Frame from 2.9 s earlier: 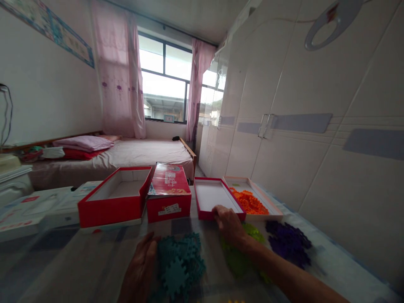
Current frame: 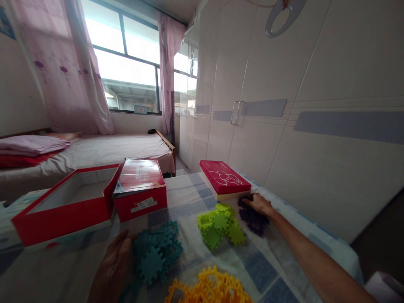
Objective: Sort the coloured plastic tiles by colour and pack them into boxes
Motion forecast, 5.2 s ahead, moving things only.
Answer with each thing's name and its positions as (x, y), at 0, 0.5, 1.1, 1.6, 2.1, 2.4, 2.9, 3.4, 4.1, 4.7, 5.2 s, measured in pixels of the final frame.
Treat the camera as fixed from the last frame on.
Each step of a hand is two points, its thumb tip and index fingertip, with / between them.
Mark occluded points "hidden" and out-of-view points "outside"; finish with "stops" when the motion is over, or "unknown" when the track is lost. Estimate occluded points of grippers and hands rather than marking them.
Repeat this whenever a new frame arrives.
magenta box lid with flower drawing: (224, 177) (223, 176) (223, 175) (229, 173) (229, 172) (228, 176) (231, 175) (227, 177) (232, 169) (232, 176) (235, 175)
shallow cream box: (226, 194) (226, 194) (226, 194) (224, 184) (224, 183) (228, 188) (231, 189) (232, 195) (236, 193) stops
left hand: (129, 241)/(137, 238) (128, 241)/(136, 238) (129, 240)/(136, 238) (129, 239)/(137, 237) (129, 239)/(136, 236) (129, 240)/(136, 238) (138, 245)/(142, 243) (217, 189)/(216, 190) (230, 183)/(225, 177) (229, 185)/(224, 181) (237, 184)/(232, 180)
right hand: (244, 199)/(249, 199) (238, 194)/(240, 183) (219, 195)/(212, 182) (231, 187)/(229, 176) (234, 185)/(232, 178) (242, 177)/(246, 173) (250, 177)/(255, 178) (248, 180)/(246, 185) (252, 175)/(250, 171) (250, 181)/(249, 178) (255, 178)/(253, 176)

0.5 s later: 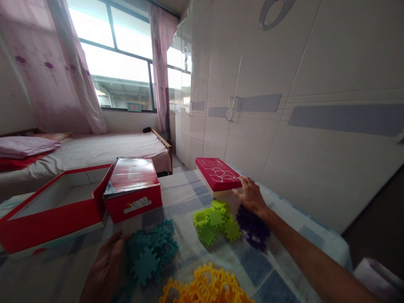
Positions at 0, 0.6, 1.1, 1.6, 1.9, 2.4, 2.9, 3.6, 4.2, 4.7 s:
magenta box lid with flower drawing: (218, 173) (218, 172) (224, 169) (225, 169) (224, 172) (227, 172) (223, 174) (227, 165) (227, 172) (230, 171)
shallow cream box: (220, 193) (220, 193) (219, 181) (219, 180) (224, 184) (227, 186) (228, 191) (231, 190) stops
left hand: (120, 242)/(130, 239) (121, 242)/(130, 239) (121, 241)/(130, 238) (121, 241)/(129, 237) (120, 241)/(129, 239) (130, 246)/(136, 243) (212, 186)/(211, 187) (226, 179)/(221, 174) (224, 182)/(220, 178) (232, 180)/(228, 177)
right hand: (234, 190)/(235, 179) (214, 192)/(208, 179) (226, 184)/(224, 172) (229, 181)/(227, 174) (237, 173)/(241, 169) (245, 173)/(251, 174) (244, 176)/(242, 181) (247, 171)/(245, 167) (246, 177)/(245, 174) (250, 174)/(248, 171)

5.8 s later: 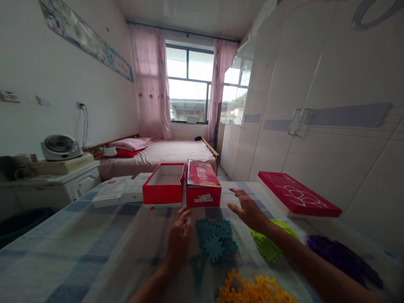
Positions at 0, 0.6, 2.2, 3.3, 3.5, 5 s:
red shoebox with hinged lid: (203, 184) (199, 181) hidden (252, 195) stops
bunch of purple tiles: (341, 258) (341, 258) (341, 258) (327, 261) (328, 260) (276, 184)
left hand: (189, 216)/(193, 210) (189, 220)/(193, 214) (191, 222)/(191, 217) stops
right hand: (236, 203)/(234, 190) (202, 184)/(201, 182) unknown

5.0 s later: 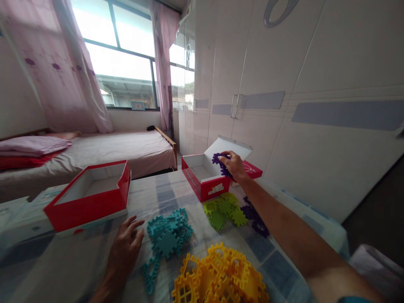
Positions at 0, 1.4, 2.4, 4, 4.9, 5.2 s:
bunch of purple tiles: (222, 163) (200, 173) stops
small bunch of purple tiles: (252, 212) (263, 198) hidden hidden hidden hidden
right hand: (220, 157)/(222, 154) (257, 197)/(261, 193) (216, 174)/(218, 173) (259, 219)/(258, 212) (232, 154)/(235, 150) (228, 143)/(233, 137)

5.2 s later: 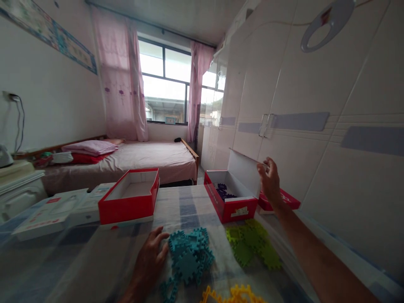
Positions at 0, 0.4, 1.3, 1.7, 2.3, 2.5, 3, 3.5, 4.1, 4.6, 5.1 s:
open red box with white interior: (131, 196) (131, 196) (131, 196) (131, 196) (131, 196) (131, 196) (133, 197) (160, 187) (213, 206) (259, 206) (327, 255)
left hand: (167, 241)/(170, 236) (167, 242)/(170, 236) (166, 243)/(170, 237) (166, 243)/(170, 237) (159, 234)/(164, 225) (142, 217)/(142, 204) (127, 210)/(127, 204) (161, 210)/(160, 207) (220, 247)/(219, 247) outside/(255, 296) (221, 278)/(218, 250)
right hand: (260, 166)/(265, 159) (233, 183)/(232, 173) (226, 192)/(225, 182) (221, 198)/(220, 189) (270, 218)/(272, 207) (270, 227)/(270, 219) (256, 232)/(256, 220) (248, 242)/(250, 226) (248, 221)/(241, 209) (303, 241)/(286, 219) (397, 292)/(370, 272)

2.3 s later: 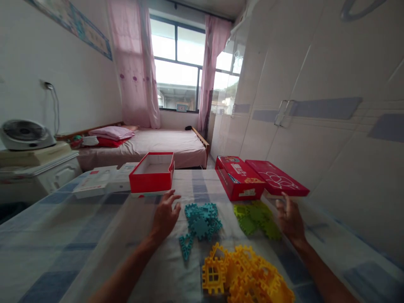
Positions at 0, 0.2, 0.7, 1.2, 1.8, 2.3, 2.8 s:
open red box with white interior: (153, 173) (153, 173) (156, 173) (179, 165) (225, 184) (267, 187) (328, 234)
left hand: (178, 203)/(182, 197) (164, 189)/(163, 179) (152, 183)/(151, 178) (180, 183)/(180, 182) (230, 214)/(229, 214) (240, 248)/(258, 241) (229, 235)/(228, 218)
right hand: (277, 200)/(281, 192) (276, 209)/(277, 203) (262, 211)/(263, 202) (253, 219)/(256, 207) (256, 198)/(250, 189) (306, 216)/(292, 200) (391, 265)/(369, 250)

